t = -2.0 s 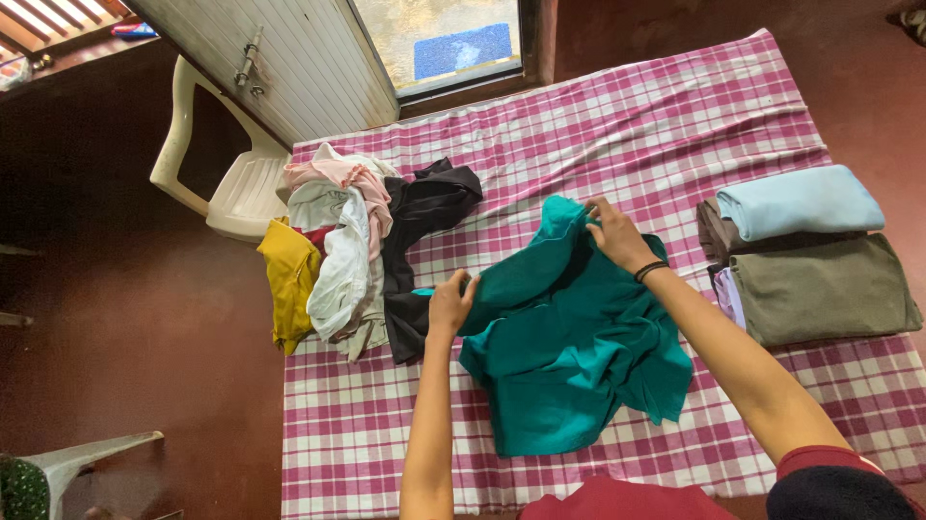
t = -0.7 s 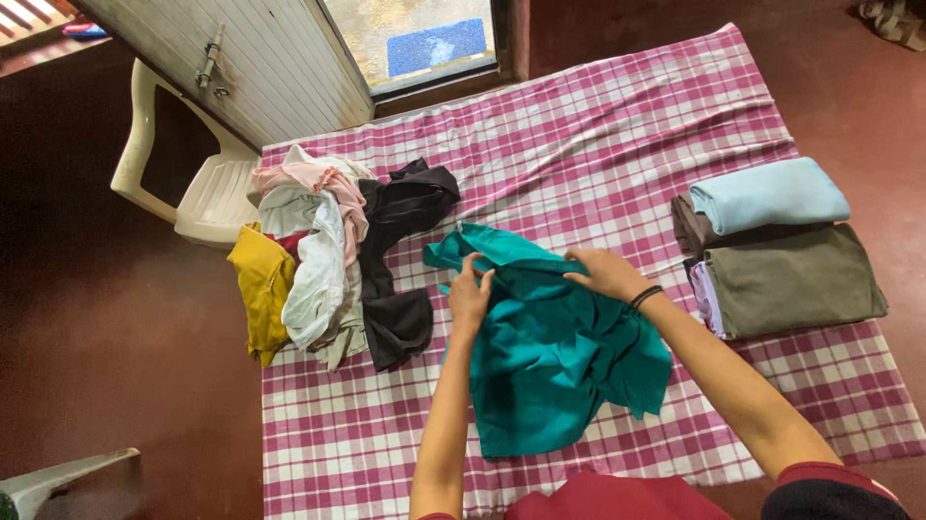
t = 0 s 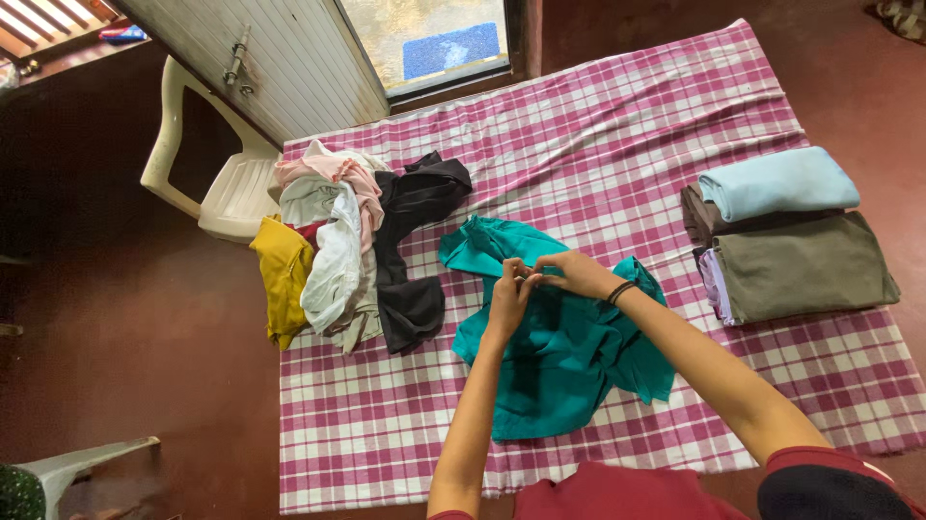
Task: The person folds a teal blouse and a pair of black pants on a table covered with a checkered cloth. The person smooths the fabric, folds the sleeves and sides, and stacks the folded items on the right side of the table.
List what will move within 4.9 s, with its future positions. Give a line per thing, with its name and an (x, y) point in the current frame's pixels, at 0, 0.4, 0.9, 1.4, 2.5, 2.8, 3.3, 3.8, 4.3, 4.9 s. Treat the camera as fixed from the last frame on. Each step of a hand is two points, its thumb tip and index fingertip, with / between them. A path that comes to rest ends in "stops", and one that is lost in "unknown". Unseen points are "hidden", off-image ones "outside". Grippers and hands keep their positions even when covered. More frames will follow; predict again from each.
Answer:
left hand: (536, 274)/(522, 266) (543, 273)/(522, 256) (508, 269)/(502, 276) (522, 267)/(516, 256) (541, 280)/(538, 275) (536, 329)/(526, 299) (524, 288)/(533, 280) (543, 281)/(539, 275) stops
right hand: (539, 284)/(536, 273) (545, 266)/(538, 253) (565, 250)/(569, 220) (567, 273)/(574, 261) (557, 276)/(554, 265) (564, 279)/(562, 268) (568, 265)/(570, 257) (565, 275)/(561, 263) (561, 277)/(557, 267) (554, 283)/(547, 264)

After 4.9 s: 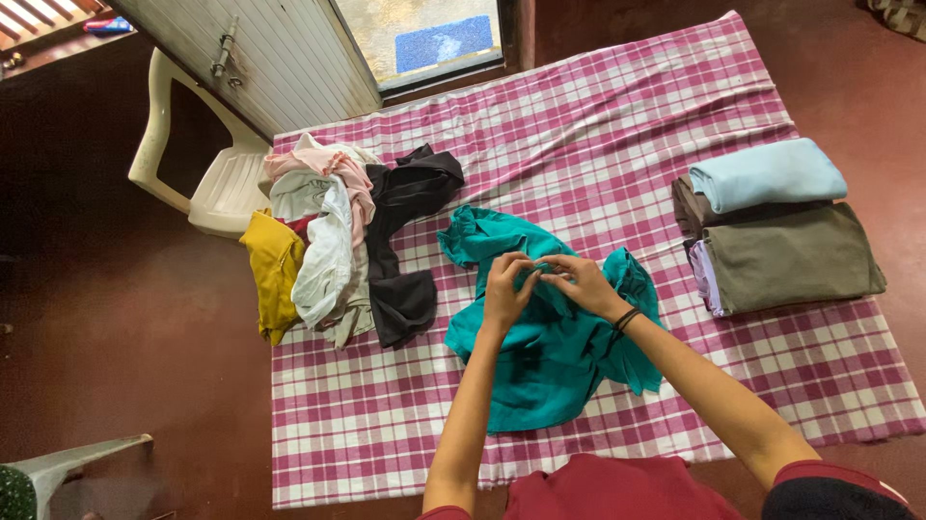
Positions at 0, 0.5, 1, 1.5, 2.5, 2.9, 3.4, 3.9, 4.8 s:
teal blouse: (550, 324) (553, 326) (562, 310) (541, 313) (549, 314) (552, 316) (556, 316) stops
left hand: (539, 273)/(533, 265) (520, 282)/(517, 270) (488, 273)/(483, 251) (491, 295)/(477, 275) (504, 276)/(502, 275) (501, 272)/(501, 267) (494, 272)/(493, 265) (518, 279)/(515, 257) (495, 263)/(487, 262)
right hand: (545, 279)/(538, 260) (602, 244)/(591, 234) (688, 191)/(677, 186) (506, 283)/(500, 268) (526, 271)/(521, 268) (536, 279)/(532, 268) (536, 280)/(537, 273) (538, 274)/(537, 268) (552, 272)/(556, 263)

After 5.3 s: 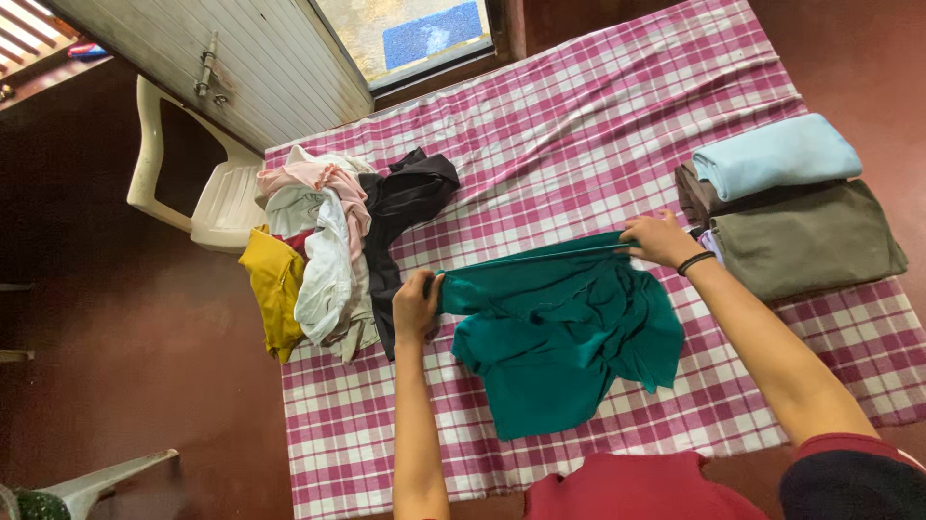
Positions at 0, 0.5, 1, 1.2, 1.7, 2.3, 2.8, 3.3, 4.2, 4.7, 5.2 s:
teal blouse: (561, 326) (561, 319) (550, 265) (552, 275) (545, 254) (541, 260) (556, 262) (559, 260) (553, 245) (545, 206) (538, 213)
left hand: (441, 275)/(432, 275) (438, 295)/(430, 283) (466, 175)/(437, 152) (479, 243)/(469, 246) (499, 202)/(483, 185) (452, 256)/(444, 254) (525, 274)/(505, 252) (501, 261)/(496, 279) (533, 240)/(504, 223) (509, 290)/(491, 279) (471, 286)/(461, 286)
right hand: (619, 255)/(623, 244) (655, 195)/(656, 188) (652, 133)/(667, 117) (574, 212)/(578, 205) (561, 183)/(559, 162) (581, 219)/(582, 207) (554, 240)/(544, 217) (580, 229)/(576, 219) (543, 197)/(531, 189) (558, 222)/(554, 218) (607, 274)/(607, 261)

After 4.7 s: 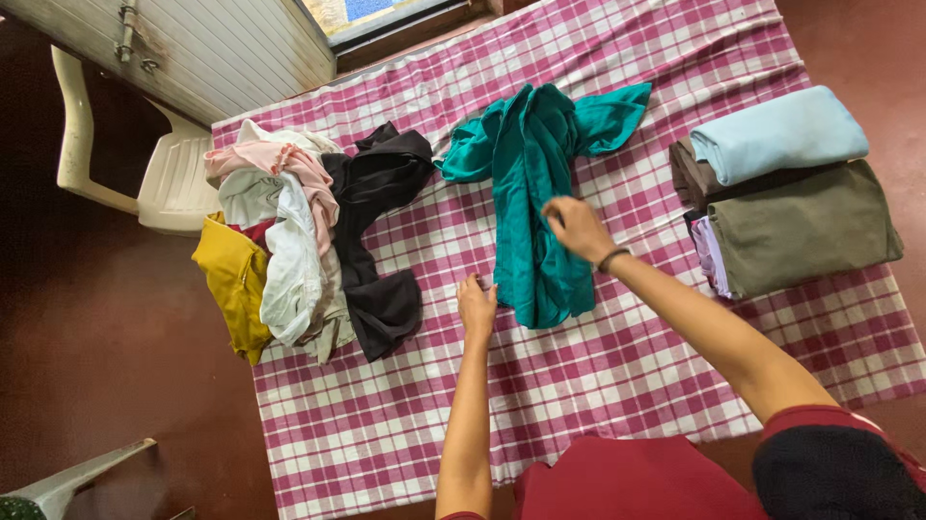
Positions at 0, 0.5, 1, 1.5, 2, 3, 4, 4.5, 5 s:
teal blouse: (535, 199) (526, 204) (523, 216) (540, 204) (538, 204) (540, 203) (541, 209) stops
left hand: (496, 283)/(476, 272) (456, 281)/(444, 282) (417, 273)/(407, 274) (543, 277)/(537, 266) (546, 283)/(542, 273) (533, 277)/(526, 270) (528, 284)/(522, 277) (533, 286)/(528, 277) (534, 291)/(533, 278)
right hand: (548, 215)/(544, 211) (599, 267)/(599, 253) (635, 245)/(645, 235) (558, 275)/(559, 264) (557, 271)/(564, 260) (570, 252)/(578, 248) (540, 282)/(541, 272) stops

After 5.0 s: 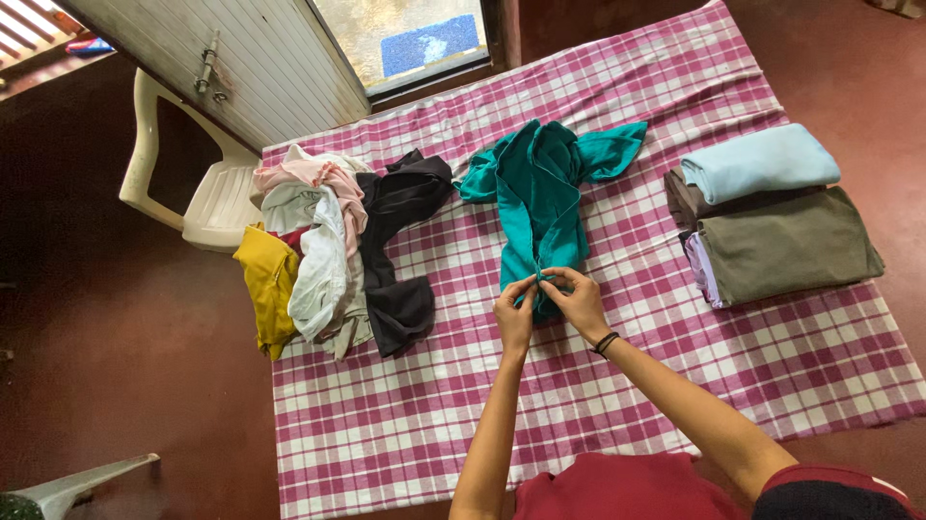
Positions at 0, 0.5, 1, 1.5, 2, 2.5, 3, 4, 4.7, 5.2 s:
teal blouse: (541, 212) (543, 217) (539, 215) (541, 213) (542, 213) (541, 211) (542, 208) (541, 209) (547, 206) (574, 258)
left hand: (535, 286)/(535, 275) (529, 284)/(518, 276) (531, 283)/(515, 273) (531, 282)/(509, 270) (533, 281)/(515, 273) (531, 283)/(514, 274) (535, 281)/(517, 274) (531, 296)/(509, 274) (484, 289)/(496, 264) (536, 365)/(530, 370)
right hand: (544, 283)/(544, 273) (545, 288)/(546, 277) (541, 284)/(544, 274) (544, 282)/(548, 267) (543, 281)/(544, 271) (542, 284)/(539, 273) (541, 281)/(544, 271) (534, 262)/(532, 254) (609, 214)/(591, 209) (640, 328)/(639, 327)

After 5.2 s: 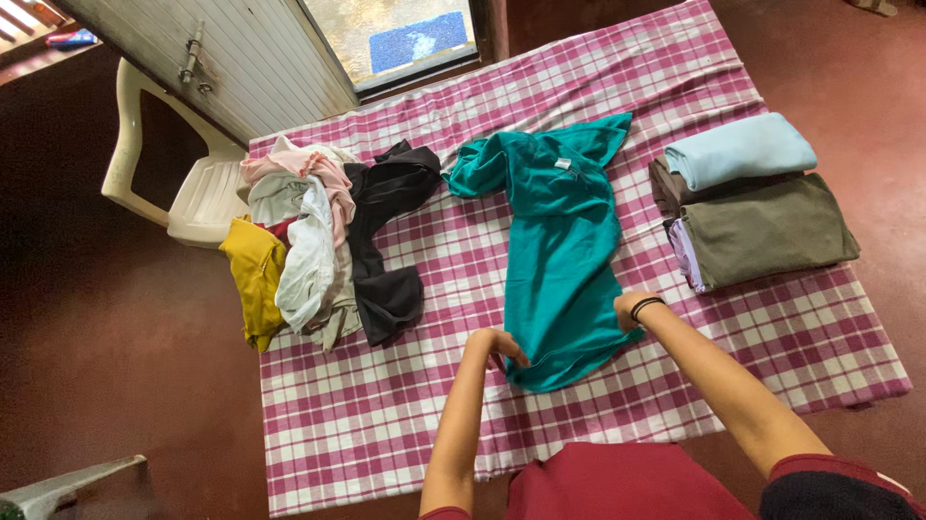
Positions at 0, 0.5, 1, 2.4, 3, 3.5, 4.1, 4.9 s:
teal blouse: (560, 253) (558, 265) (550, 263) (522, 220) (521, 231) (525, 249) (530, 257) (535, 265)
left hand: (523, 359)/(518, 363) (489, 234)/(492, 229) (512, 219)/(517, 223) (537, 285)/(525, 261) (492, 313)/(467, 301) (506, 347)/(500, 341) (530, 273)/(521, 253) (469, 239)/(462, 240)
right hand: (624, 320)/(624, 320) (578, 197)/(581, 185) (566, 197)/(577, 186) (526, 282)/(525, 256) (585, 292)/(605, 273) (603, 321)/(607, 308) (526, 272)/(526, 247) (555, 207)/(564, 206)

